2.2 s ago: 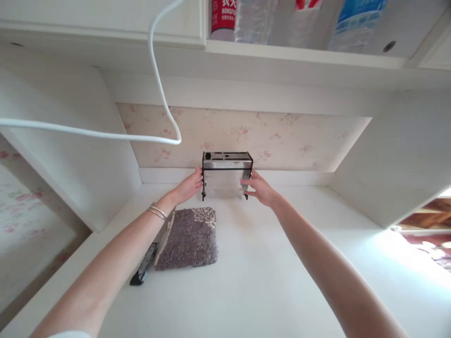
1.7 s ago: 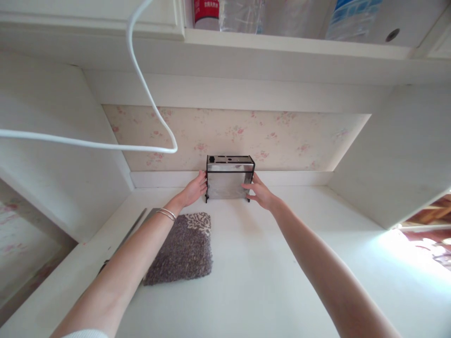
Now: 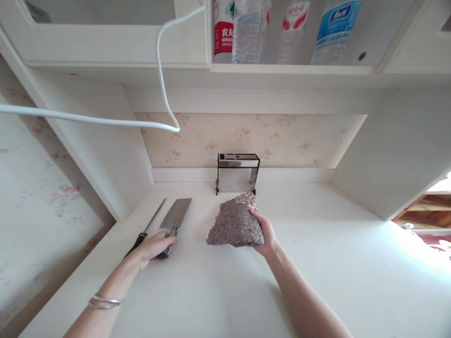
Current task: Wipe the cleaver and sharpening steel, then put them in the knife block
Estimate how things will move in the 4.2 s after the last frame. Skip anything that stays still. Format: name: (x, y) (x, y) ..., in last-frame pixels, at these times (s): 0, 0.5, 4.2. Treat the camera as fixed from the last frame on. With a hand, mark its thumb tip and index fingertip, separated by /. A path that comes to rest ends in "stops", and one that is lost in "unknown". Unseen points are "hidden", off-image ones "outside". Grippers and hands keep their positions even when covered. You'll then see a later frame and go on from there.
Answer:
gray-brown patterned cloth: (235, 223) (244, 210) (274, 215)
cleaver with dark handle: (174, 223) (217, 213) (239, 226)
left hand: (177, 240)/(174, 244) (218, 243)/(215, 239) (216, 248)/(230, 235)
right hand: (249, 212)/(241, 213) (249, 218)/(245, 208) (275, 205)/(270, 203)

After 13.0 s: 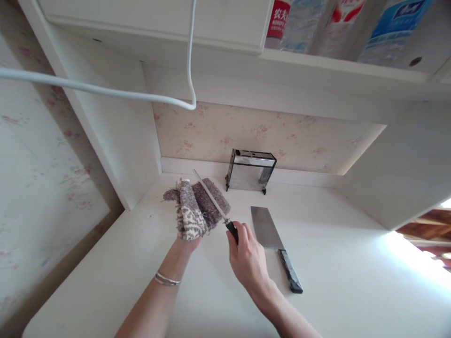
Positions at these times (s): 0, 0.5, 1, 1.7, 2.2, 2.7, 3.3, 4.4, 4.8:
gray-brown patterned cloth: hidden (200, 209) (197, 208) (193, 207) (219, 216) (285, 233) (349, 253) (337, 241) (337, 241)
cleaver with dark handle: (273, 243) (273, 243) (273, 243) (273, 243) (273, 243) (273, 243) (273, 243) (284, 218) (314, 155)
black-handled sharpening steel: (224, 217) (210, 232) (231, 272) (248, 239) stops
right hand: (232, 235)/(230, 228) (222, 252)/(210, 242) (250, 295)/(242, 282) (256, 256)/(249, 246) (256, 247)/(253, 243) (294, 232)/(287, 226) (357, 245)/(355, 242) (294, 232)/(290, 226) (332, 150)/(330, 151)

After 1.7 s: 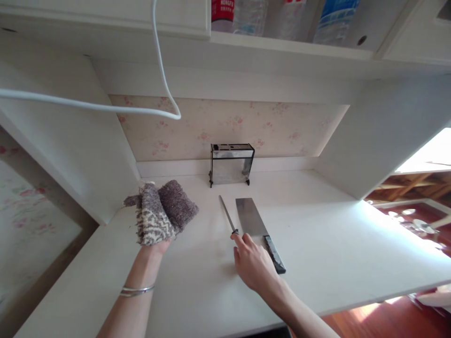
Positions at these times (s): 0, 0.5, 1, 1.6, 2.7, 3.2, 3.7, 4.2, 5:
gray-brown patterned cloth: (163, 212) (190, 219) (256, 225) (324, 228) stops
cleaver with dark handle: (258, 231) (258, 231) (258, 231) (258, 231) (264, 205) (284, 142) (269, 125) (268, 122) (251, 141)
left hand: (149, 198)/(161, 188) (178, 209)/(192, 202) (260, 234)/(258, 227) (243, 229)/(242, 225) (228, 231)/(228, 234) stops
right hand: (239, 248)/(233, 239) (237, 240)/(235, 236) (272, 218)/(266, 214) (331, 219)/(330, 216) (272, 218)/(269, 213) (298, 135)/(297, 136) (283, 115)/(281, 118) (278, 108)/(279, 113) (248, 131)/(250, 136)

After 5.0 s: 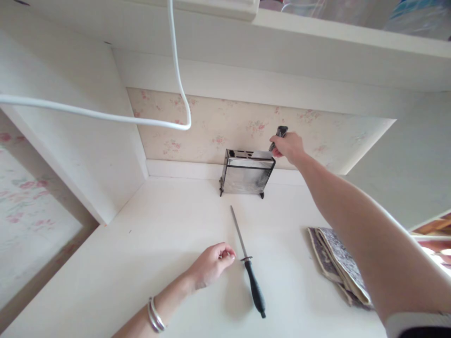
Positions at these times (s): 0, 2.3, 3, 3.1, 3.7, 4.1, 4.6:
black-handled sharpening steel: (247, 259) hidden (266, 115) (266, 119) (258, 144) (256, 150) (345, 170)
right hand: (271, 140)/(273, 145) (282, 223)/(279, 226) (280, 226)/(276, 228) (279, 226)/(276, 228) (278, 226)/(274, 228) (278, 226)/(274, 229) (279, 210)/(276, 210)

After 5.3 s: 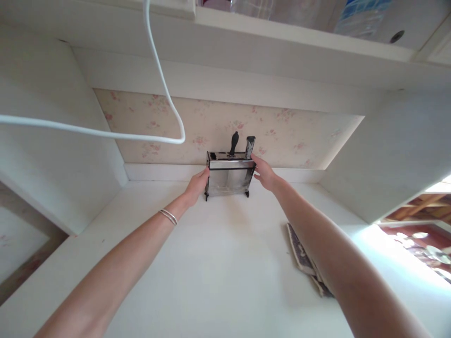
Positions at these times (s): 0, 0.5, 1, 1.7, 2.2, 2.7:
metal knife block with black frame: (230, 175) (270, 175) (303, 189) stops
left hand: (211, 167)/(214, 168) (253, 175)/(255, 177) unknown
right hand: (252, 154)/(248, 158) (303, 153)/(297, 157) (341, 172)/(334, 172) (303, 210)/(302, 205) (190, 242)/(186, 260) (192, 248)/(189, 263)

